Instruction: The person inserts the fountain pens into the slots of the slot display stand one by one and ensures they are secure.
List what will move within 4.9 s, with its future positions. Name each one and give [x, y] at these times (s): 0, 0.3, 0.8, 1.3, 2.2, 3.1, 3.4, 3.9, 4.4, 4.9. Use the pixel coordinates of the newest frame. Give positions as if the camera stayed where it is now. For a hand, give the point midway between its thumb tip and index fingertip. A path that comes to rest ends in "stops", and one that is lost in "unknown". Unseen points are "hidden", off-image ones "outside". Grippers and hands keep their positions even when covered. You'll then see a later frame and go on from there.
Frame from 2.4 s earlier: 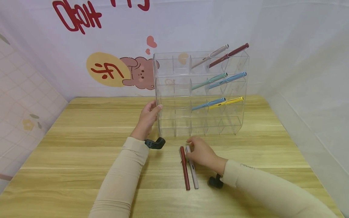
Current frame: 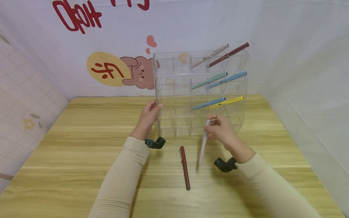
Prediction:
pale gray fountain pen: [204, 142] [207, 133] [214, 118] [216, 113] [208, 118] [207, 121] [207, 122] stops
right hand: [206, 124] [215, 116] [225, 107] [229, 105] [219, 113] [217, 116] [218, 117] [219, 120] stops

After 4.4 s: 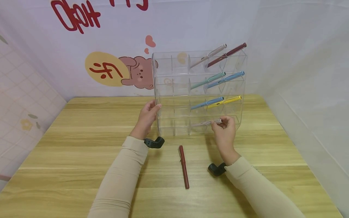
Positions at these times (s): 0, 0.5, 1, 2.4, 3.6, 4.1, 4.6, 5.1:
right hand: [217, 121] [218, 121] [221, 129] [189, 142] [179, 150] [178, 153] stops

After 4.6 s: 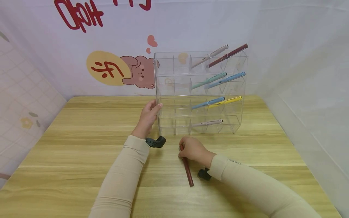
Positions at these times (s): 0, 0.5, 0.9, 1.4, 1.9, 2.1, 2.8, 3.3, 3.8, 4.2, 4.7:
dark red fountain pen: [187, 166] [187, 165] [187, 162] [192, 155] [202, 142] [208, 134] [230, 115] [240, 113] [248, 112] [247, 112] [237, 114]
right hand: [179, 153] [180, 153] [182, 146] [190, 137] [204, 124] [213, 117] [244, 102] [258, 100] [266, 101] [265, 102] [254, 106]

